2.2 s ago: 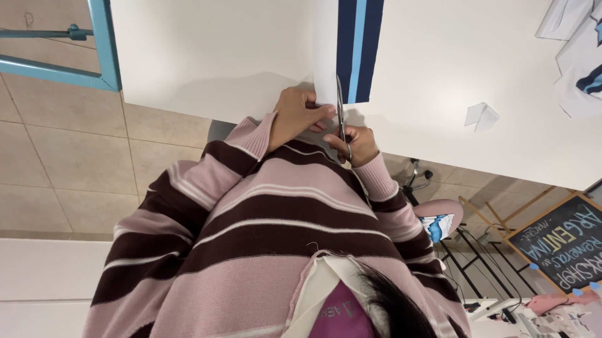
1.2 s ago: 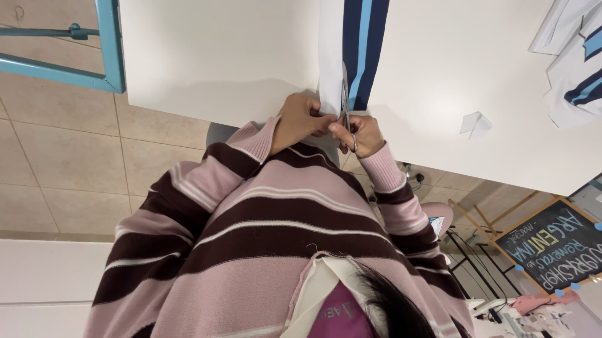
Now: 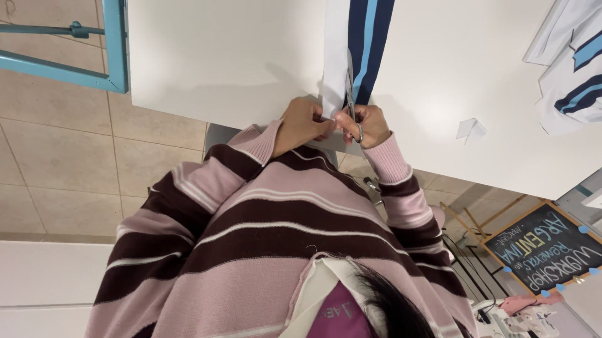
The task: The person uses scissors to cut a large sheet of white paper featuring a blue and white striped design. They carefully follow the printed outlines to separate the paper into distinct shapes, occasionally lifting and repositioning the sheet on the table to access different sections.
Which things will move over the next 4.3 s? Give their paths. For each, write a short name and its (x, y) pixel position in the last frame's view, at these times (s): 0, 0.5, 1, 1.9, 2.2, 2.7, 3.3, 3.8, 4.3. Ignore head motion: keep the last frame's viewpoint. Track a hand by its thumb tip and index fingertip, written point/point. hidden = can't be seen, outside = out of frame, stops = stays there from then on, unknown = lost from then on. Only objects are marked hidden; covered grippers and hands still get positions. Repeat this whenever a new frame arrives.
metal scissors: (352, 98) (351, 93) (351, 92) (355, 73) (355, 74) (358, 64) (362, 56) (366, 49) (362, 97)
navy, blue and white striped strip: (358, 56) (359, 54) (357, 53) (360, 54) (360, 53) (362, 49) (366, 47) (369, 47) (356, 38)
left hand: (334, 124)/(328, 131) (335, 124)/(328, 131) (333, 126)/(329, 129) (334, 130)/(329, 133) (333, 130)/(330, 132) (333, 131)/(329, 132) (335, 131)/(332, 134) (335, 135)/(333, 139) (302, 129)/(297, 131)
right hand: (336, 114)/(341, 128) (337, 111)/(341, 125) (336, 107)/(343, 123) (339, 89)/(342, 105) (339, 90)/(343, 105) (340, 79)/(346, 99) (345, 72)/(350, 92) (349, 64)/(353, 85) (339, 121)/(342, 117)

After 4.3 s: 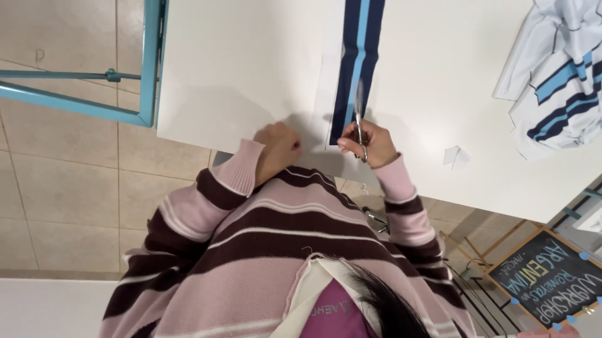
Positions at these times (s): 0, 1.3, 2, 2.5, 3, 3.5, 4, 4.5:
metal scissors: (359, 122) (342, 143) (344, 130) (344, 132) (345, 126) (346, 121) (346, 120) (348, 112)
left hand: (304, 151)/(300, 154) (320, 115)/(329, 112) (321, 114)/(329, 110) (320, 113)/(329, 110) (322, 119)/(329, 112) stops
right hand: (338, 144)/(342, 140) (336, 158)/(332, 159) (332, 142)/(333, 149) (331, 146)/(334, 153) (331, 139)/(334, 148) (334, 136)/(334, 146) (333, 134)/(338, 146) (335, 126)/(340, 140)

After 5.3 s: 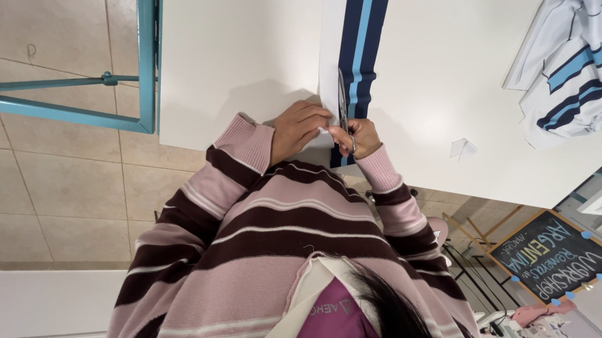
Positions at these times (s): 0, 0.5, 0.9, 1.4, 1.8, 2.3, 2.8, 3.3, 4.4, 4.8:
metal scissors: (343, 112) (345, 107) (346, 98) (348, 95) (348, 91) (355, 116) (372, 162) (333, 140) (339, 115) (340, 117)
navy, blue and white striped strip: (352, 81) (353, 81) (354, 81) (357, 81) (358, 80) (360, 79) (360, 94) (349, 99) (348, 94) (350, 93)
left hand: (317, 132)/(326, 126) (320, 132)/(325, 127) (321, 135)/(326, 132) (323, 135)/(326, 132) (325, 135)/(328, 134) (311, 119)/(316, 113) (305, 154)/(317, 134) (314, 123)/(325, 117) stops
right hand: (330, 127)/(339, 142) (331, 121)/(338, 135) (333, 114)/(337, 129) (335, 109)/(340, 127) (334, 103)/(338, 120) (331, 134)/(336, 132) (355, 174)/(368, 162) (329, 161)/(327, 162) (327, 133)/(330, 139) (327, 136)/(335, 144)

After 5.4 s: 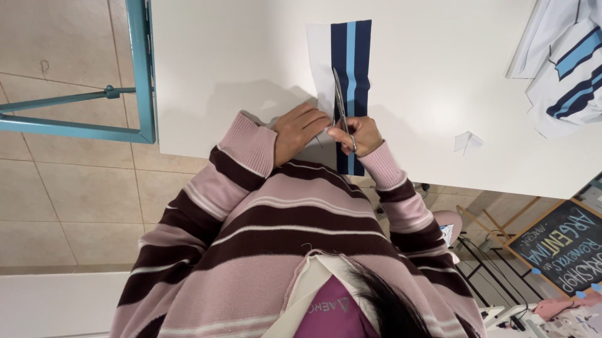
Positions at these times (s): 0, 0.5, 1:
right hand: (329, 130)/(337, 139) (329, 123)/(338, 133) (331, 118)/(341, 130)

